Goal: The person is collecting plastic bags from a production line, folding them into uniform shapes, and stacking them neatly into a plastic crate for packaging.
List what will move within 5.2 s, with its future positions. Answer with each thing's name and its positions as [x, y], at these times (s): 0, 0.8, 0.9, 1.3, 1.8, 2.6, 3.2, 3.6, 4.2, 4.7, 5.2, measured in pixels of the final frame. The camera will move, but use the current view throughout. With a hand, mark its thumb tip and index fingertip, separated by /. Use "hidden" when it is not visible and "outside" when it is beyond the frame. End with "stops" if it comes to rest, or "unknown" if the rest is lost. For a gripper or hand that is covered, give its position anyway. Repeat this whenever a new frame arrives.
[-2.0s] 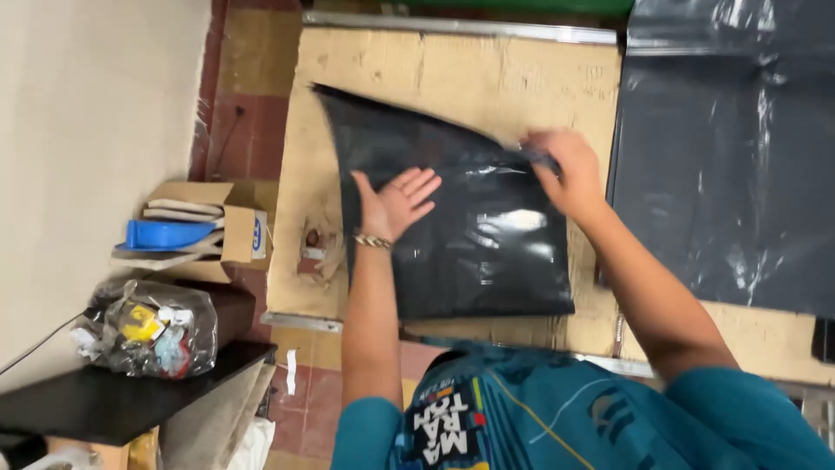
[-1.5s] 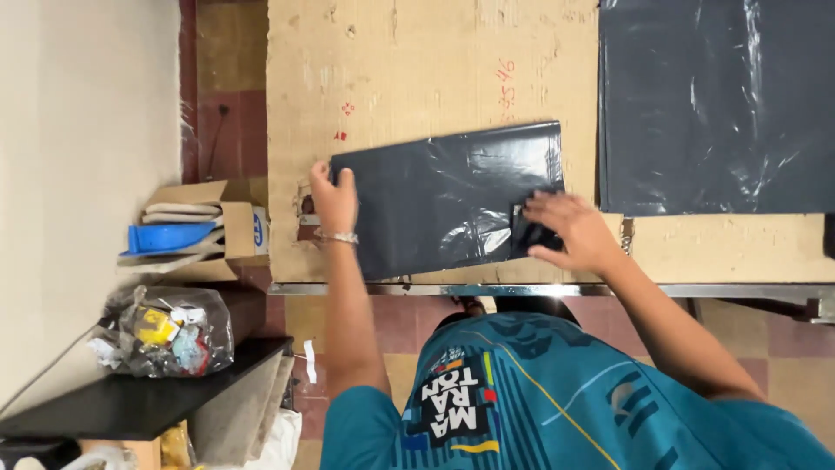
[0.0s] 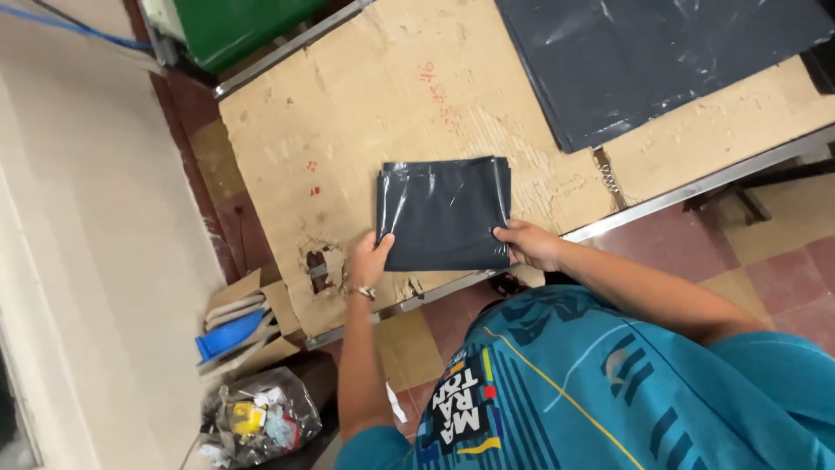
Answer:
black plastic bag bundle: [444, 215] [372, 246] stops
black plastic bag bundle: [652, 52] outside outside outside outside [757, 83] [594, 46] [594, 21] [596, 64] [602, 78] [631, 108]
left hand: [393, 237]/[388, 237] [564, 133]/[579, 72] [574, 124]/[585, 70] [561, 108]/[572, 84] [558, 51]/[579, 28] [629, 153]/[620, 162] [469, 9]/[455, 7] outside [440, 52]/[447, 79] [550, 196]/[532, 175] [622, 137]/[618, 143]
right hand: [491, 231]/[487, 227] [608, 95]/[614, 90] [615, 65]/[622, 70] [634, 103]/[635, 65] [596, 117]/[598, 108] outside outside outside [709, 33]/[715, 39] [654, 136]/[640, 113] [625, 200]/[604, 185]

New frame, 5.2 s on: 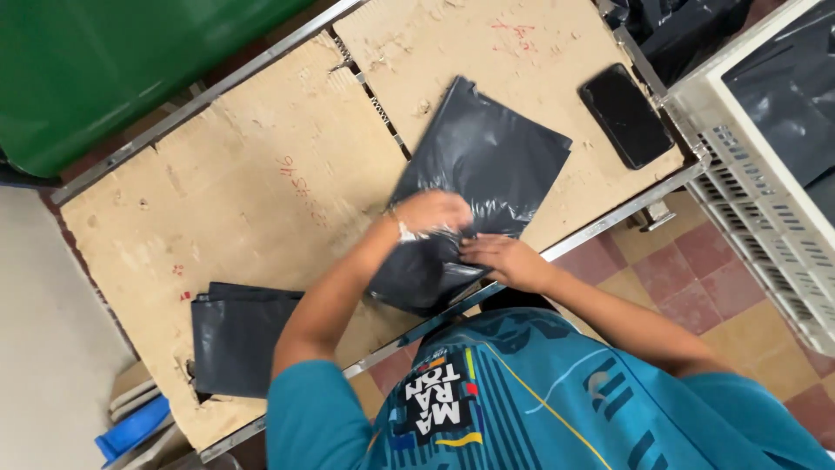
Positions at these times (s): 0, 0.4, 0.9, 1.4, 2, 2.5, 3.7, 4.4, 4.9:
black plastic bag bundle: [472, 189] [489, 160] [486, 187] [215, 377] [234, 366] [237, 381] outside outside outside
left hand: [467, 218]/[468, 220] [427, 158]/[411, 169] [439, 201]/[429, 203] [171, 378]/[152, 393] [209, 329]/[200, 333] [230, 340]/[211, 326] outside outside outside
right hand: [476, 278]/[462, 259] [531, 194]/[522, 205] [531, 205]/[538, 201] [300, 334]/[306, 298] [291, 354]/[295, 312] [275, 349]/[259, 273] outside outside outside

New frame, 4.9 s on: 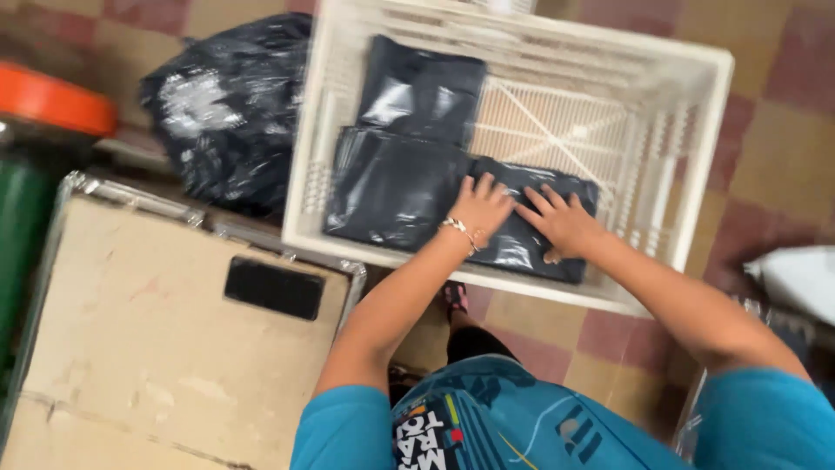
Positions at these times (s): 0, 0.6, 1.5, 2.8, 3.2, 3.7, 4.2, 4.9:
black plastic bag bundle: [528, 222] [405, 389] hidden hidden hidden hidden hidden hidden
left hand: [494, 221]/[510, 202] outside outside outside outside outside outside outside
right hand: [553, 262]/[519, 208] outside outside/[191, 464] outside/[196, 458] outside/[197, 455] outside/[180, 442] [41, 435]/[61, 406] outside/[25, 348]

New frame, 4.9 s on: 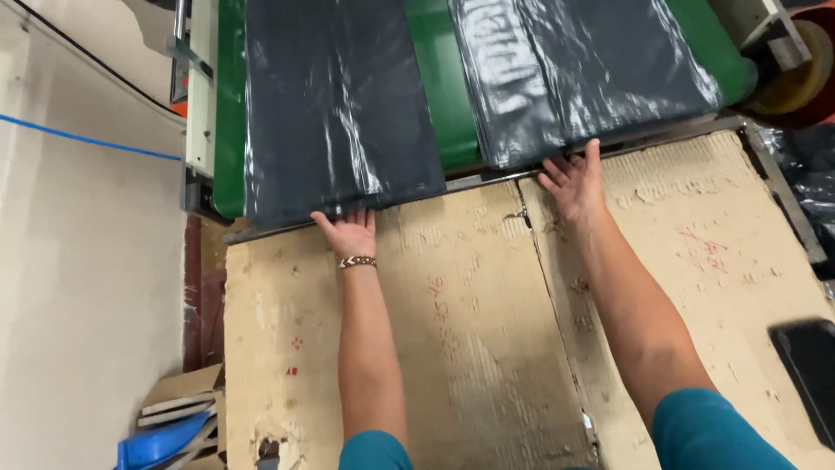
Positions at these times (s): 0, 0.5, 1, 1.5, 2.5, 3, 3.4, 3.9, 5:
black plastic bag bundle: [339, 104] [341, 275] outside [368, 337] [376, 338] [375, 353] [378, 351] [394, 416] [395, 424]
black plastic bag bundle: [581, 72] [653, 261] stops
left hand: [310, 209]/[340, 205] [326, 410]/[334, 400] outside [270, 404]/[244, 406] outside [400, 382]/[371, 350] [348, 349]/[358, 331] [271, 364]/[296, 357] [336, 458]/[296, 432]
right hand: [597, 138]/[572, 155] [558, 440]/[561, 431] outside [448, 305]/[460, 290] [494, 422]/[512, 410] [448, 275]/[450, 242] [424, 246]/[427, 242] [474, 451]/[464, 455] outside/[418, 428]

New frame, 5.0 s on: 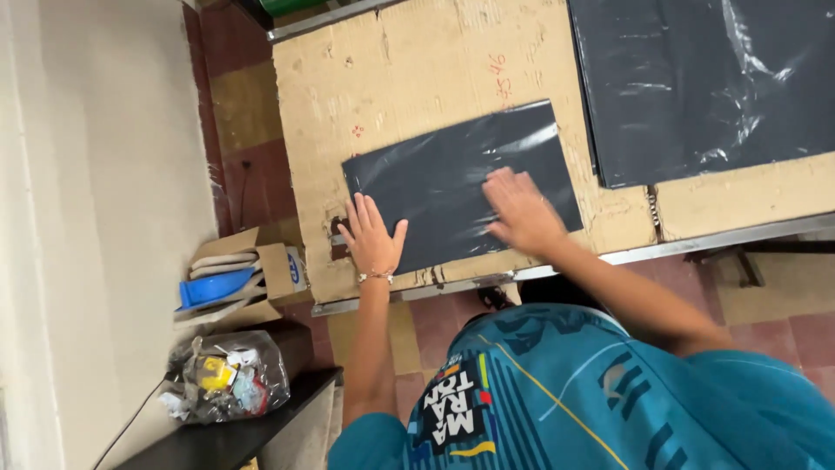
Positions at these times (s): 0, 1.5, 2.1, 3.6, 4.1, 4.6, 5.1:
black plastic bag bundle: [459, 187] [432, 205] stops
black plastic bag bundle: [705, 85] [661, 81] [639, 49] [724, 151] [616, 98] [616, 89] [628, 127]
left hand: [404, 224]/[367, 199] [498, 180]/[476, 147] [630, 185]/[652, 124] outside/[772, 256] [559, 55]/[537, 64] [577, 47]/[563, 38] [617, 45]/[602, 34]
right hand: [487, 229]/[484, 184] [755, 106]/[767, 82] [794, 64]/[834, 39] outside outside outside outside

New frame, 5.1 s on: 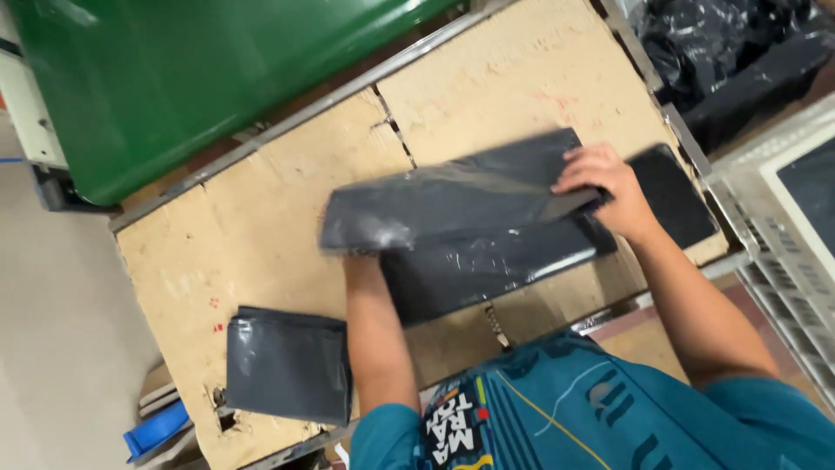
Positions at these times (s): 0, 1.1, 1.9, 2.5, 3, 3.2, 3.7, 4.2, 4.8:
black plastic bag bundle: [470, 222] [520, 265] [548, 269] [273, 371] [265, 376] [275, 364] [338, 396] [808, 303] outside
left hand: [404, 195]/[393, 182] [490, 265]/[498, 279] [498, 270]/[490, 266] [212, 383]/[203, 388] [243, 359]/[200, 363] [247, 349]/[210, 348] [297, 388]/[290, 370] [718, 303]/[673, 262] outside
right hand: [563, 202]/[557, 187] [528, 333]/[516, 328] [566, 291]/[571, 283] [323, 380]/[318, 358] [318, 469]/[288, 456] outside/[294, 450] [358, 406]/[348, 346] outside outside

